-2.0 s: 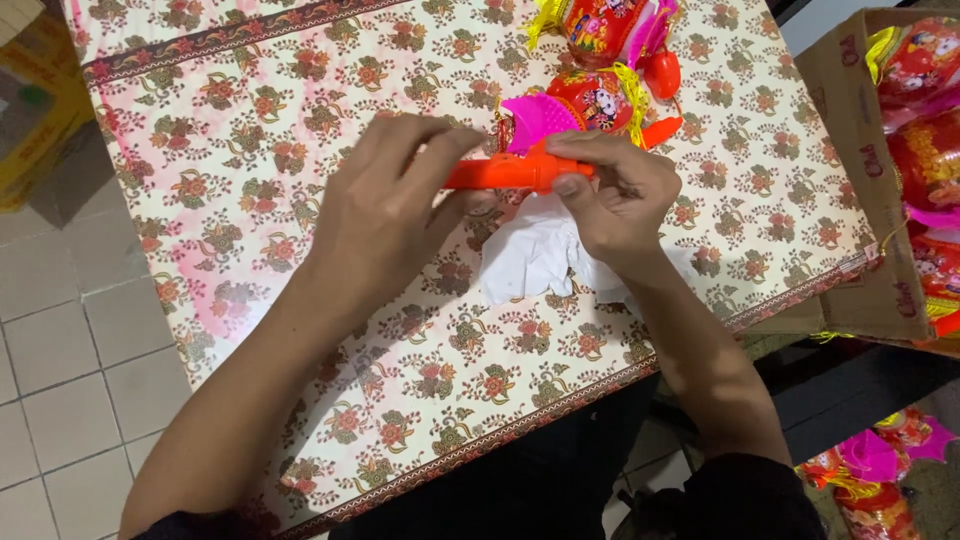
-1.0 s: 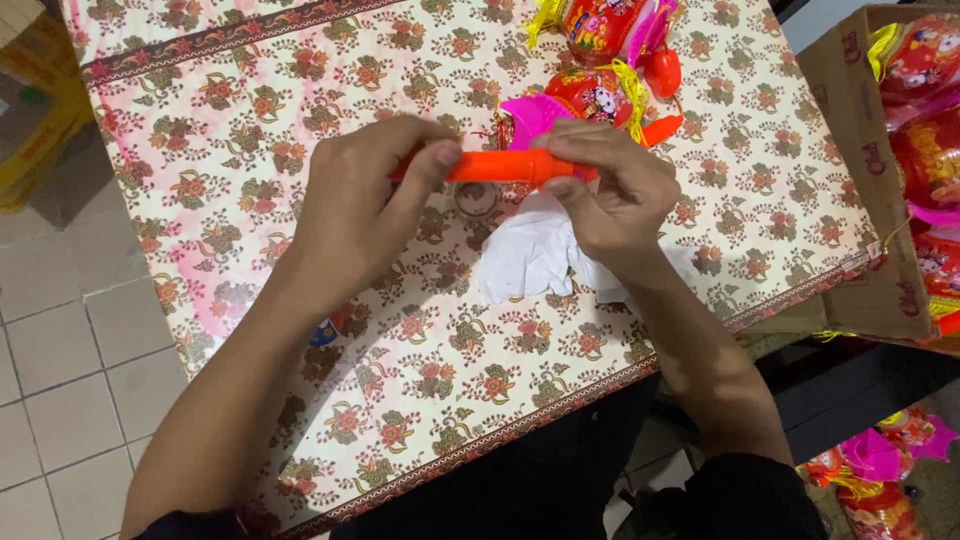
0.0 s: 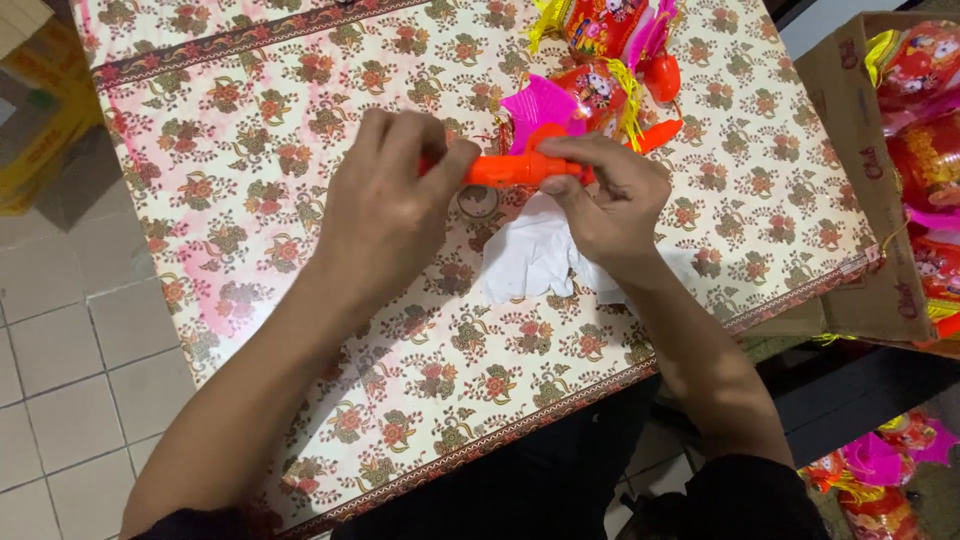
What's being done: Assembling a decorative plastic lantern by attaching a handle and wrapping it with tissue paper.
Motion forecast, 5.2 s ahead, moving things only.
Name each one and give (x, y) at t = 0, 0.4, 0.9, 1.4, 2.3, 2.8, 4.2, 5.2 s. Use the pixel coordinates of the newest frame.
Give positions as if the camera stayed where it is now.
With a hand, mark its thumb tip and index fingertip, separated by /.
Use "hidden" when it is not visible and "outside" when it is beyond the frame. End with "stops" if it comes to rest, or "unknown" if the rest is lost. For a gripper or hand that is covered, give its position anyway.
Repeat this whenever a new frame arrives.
orange plastic handle tube: (465, 170) (480, 178) (450, 132) (429, 115) (435, 104) (438, 111) (435, 110) (418, 101)
red lantern with pink top and yellow tassel: (582, 99) (582, 99) (585, 123) (573, 94) (553, 106) stops
orange handle cap with cord: (558, 171) (563, 169) (486, 93) (446, 38) (458, 44) (463, 57) (461, 49) (432, 54)
left hand: (458, 155)/(461, 148) (481, 176)/(485, 138) (448, 148)/(459, 163) (427, 118)/(463, 93) (434, 124)/(462, 119) (426, 133)/(464, 133) (434, 130)/(457, 140) (414, 110)/(450, 130)
right hand: (544, 182)/(548, 147) (558, 180)/(553, 147) (611, 161)/(582, 65) (586, 119)/(581, 65) (607, 131)/(604, 70) (599, 131)/(586, 107) (603, 135)/(587, 56) (586, 131)/(590, 48)

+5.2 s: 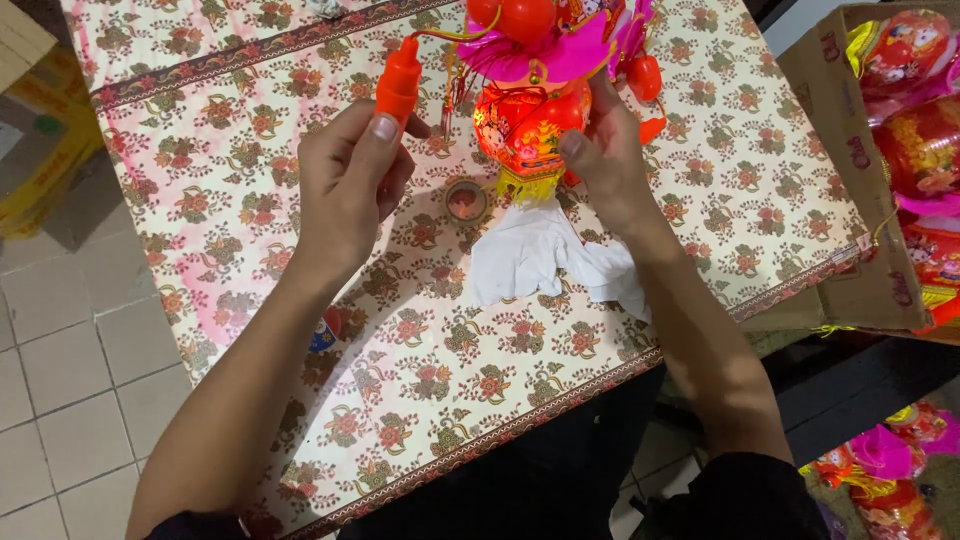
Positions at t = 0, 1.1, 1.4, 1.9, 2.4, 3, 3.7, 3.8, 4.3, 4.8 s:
orange plastic handle tube: (393, 108) (398, 107) (402, 110) (404, 111) (414, 145) (428, 158) (461, 182) (460, 181) (439, 192) (455, 186)
red lantern with pink top and yellow tassel: (531, 114) (529, 114) (529, 115) (534, 108) (552, 108) (552, 116) stops
orange handle cap with cord: (403, 63) (416, 48) (422, 53) (427, 72) (459, 127) (479, 154) (506, 180) stops
left hand: (388, 117)/(427, 135) (394, 126)/(427, 132) (398, 135)/(426, 143) (413, 128)/(430, 120) (431, 150)/(413, 129) (437, 166)/(434, 130) (470, 176)/(465, 166) (467, 190)/(458, 177) (485, 230)/(454, 159) (453, 183)/(457, 166)
right hand: (560, 131)/(562, 51) (559, 137)/(563, 54) (559, 135)/(552, 59) (549, 131)/(562, 52) (529, 142)/(569, 50) (532, 131)/(554, 56) (495, 192)/(497, 164) (491, 191)/(499, 166) (487, 198)/(498, 169) (493, 192)/(495, 157)

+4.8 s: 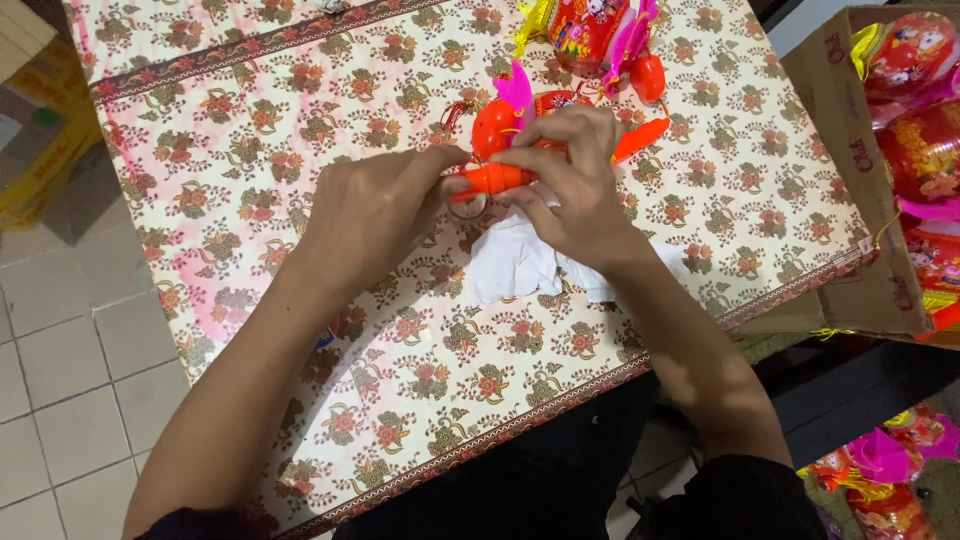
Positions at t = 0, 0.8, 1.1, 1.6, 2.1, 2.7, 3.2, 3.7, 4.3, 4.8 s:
orange plastic handle tube: (458, 185) (437, 204) (455, 207) (456, 206) (435, 171) (446, 191) (416, 127) (363, 91) (452, 185) (460, 192)
orange handle cap with cord: (510, 177) (491, 194) (485, 200) (490, 202) (479, 193) (466, 191) (451, 190) stops
blue and white AA battery: hidden hidden hidden hidden (454, 168) (488, 195) (541, 153) (491, 222) hidden hidden
left hand: (456, 182)/(460, 165) (480, 230)/(463, 198) (449, 189)/(457, 215) (458, 204)/(465, 212) (444, 174)/(458, 169) (472, 199)/(486, 181) (407, 136)/(422, 110) (375, 99)/(360, 69) (457, 197)/(459, 180) (463, 198)/(472, 180)
right hand: (496, 191)/(498, 156) (483, 202)/(483, 181) (474, 210)/(472, 186) (469, 219)/(477, 184) (473, 213)/(477, 176) (482, 221)/(489, 181) (572, 158)/(573, 143) (482, 216)/(484, 213) (469, 230)/(481, 214) (475, 212)/(495, 202)

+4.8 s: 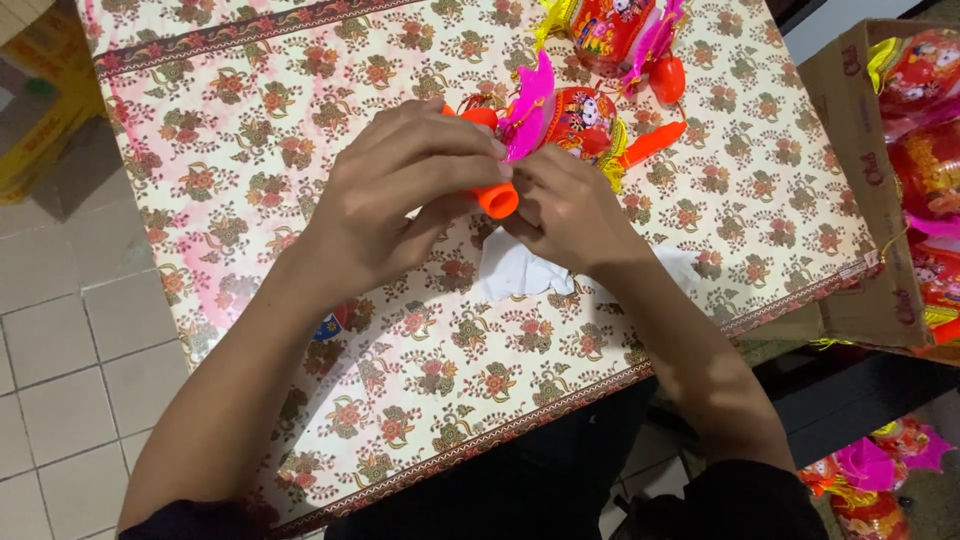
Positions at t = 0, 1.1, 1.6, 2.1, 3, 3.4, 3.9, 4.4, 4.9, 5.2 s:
orange plastic handle tube: (489, 186) (417, 113) (408, 124) (436, 150) (415, 135) (442, 143) (442, 170) (423, 144) (453, 137) (464, 142)
orange handle cap with cord: (479, 183) (479, 183) (479, 183) (479, 183) (479, 183) hidden hidden hidden (504, 124) (543, 117)
blue and white AA battery: hidden (500, 188) (489, 201) (485, 193) (469, 186) stops
blue and white AA battery: hidden (542, 174) (511, 185) (510, 185) (498, 207) (500, 207) (486, 201) (472, 195) stops
left hand: (491, 192)/(502, 175) (434, 109)/(430, 85) (448, 127)/(428, 98) (451, 179)/(451, 96) (453, 156)/(436, 110) (471, 158)/(475, 128) (467, 189)/(460, 170) (422, 151)/(416, 161) (464, 153)/(475, 111) (474, 157)/(488, 101)
right hand: (491, 206)/(512, 198) (532, 173)/(517, 166) (500, 193)/(494, 174) (498, 195)/(497, 173) (485, 212)/(483, 195) (486, 215)/(479, 190) (486, 177)/(492, 164) (470, 200)/(451, 178) (496, 135)/(515, 96) (528, 139)/(566, 97)

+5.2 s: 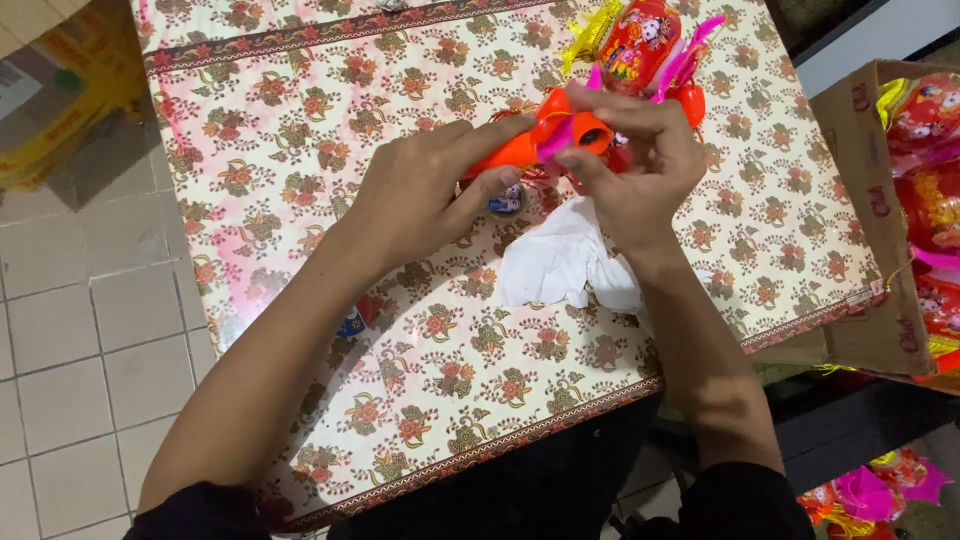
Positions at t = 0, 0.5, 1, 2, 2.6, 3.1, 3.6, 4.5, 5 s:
orange plastic handle tube: (502, 154) (480, 149) (478, 155) (471, 152) (472, 151) (471, 150) (459, 159) (463, 141) (469, 121)
orange handle cap with cord: (591, 135) (549, 153) (557, 152) (557, 159) (568, 172) (582, 161) (552, 183) (574, 164) (574, 159)
left hand: (513, 169)/(527, 118) (502, 169)/(521, 115) (496, 162)/(490, 151) (510, 165)/(504, 147) (497, 176)/(452, 48) (503, 146)/(453, 53) (477, 108)/(437, 66) (462, 105)/(440, 120) (475, 126)/(443, 74)
right hand: (567, 154)/(604, 118) (531, 162)/(544, 138) (534, 165)/(556, 141) (541, 179)/(552, 145) (542, 189)/(565, 161) (558, 163)/(584, 156) (525, 202)/(543, 179) (547, 175)/(551, 175) (542, 178)/(567, 156)

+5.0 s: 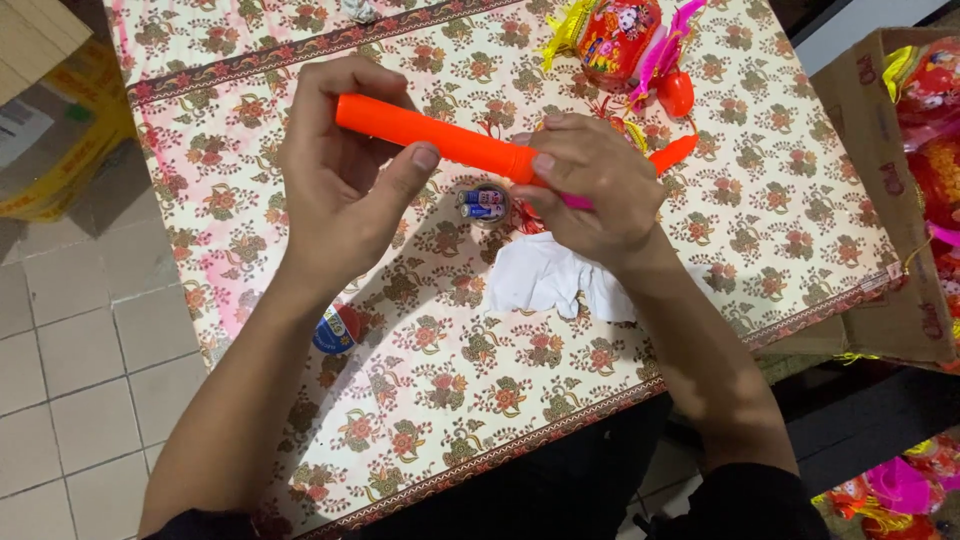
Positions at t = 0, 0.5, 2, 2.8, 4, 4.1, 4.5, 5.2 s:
orange plastic handle tube: (427, 135) (429, 145) (458, 144) (451, 166) (453, 166) (452, 163) (414, 109) (436, 121)
red lantern with pink top and yellow tassel: (591, 165) (591, 165) (591, 165) (591, 165) (591, 165) (591, 165) (590, 164) (587, 93)
orange handle cap with cord: (537, 166) (547, 163) (553, 148) (535, 162) (534, 163) (532, 153) (458, 75) (446, 51)
left hand: (430, 140)/(391, 91) (406, 114)/(408, 132) (438, 152)/(444, 98) (453, 164)/(459, 141) (455, 153)/(439, 160) (460, 159)/(446, 148) (416, 120)/(405, 96) (437, 136)/(457, 115)
right hand: (514, 186)/(535, 162) (522, 171)/(538, 174) (546, 167)/(555, 140) (522, 179)/(529, 144) (528, 178)/(531, 147) (546, 172)/(530, 135) (583, 167)/(568, 101) (651, 49)/(608, 34)

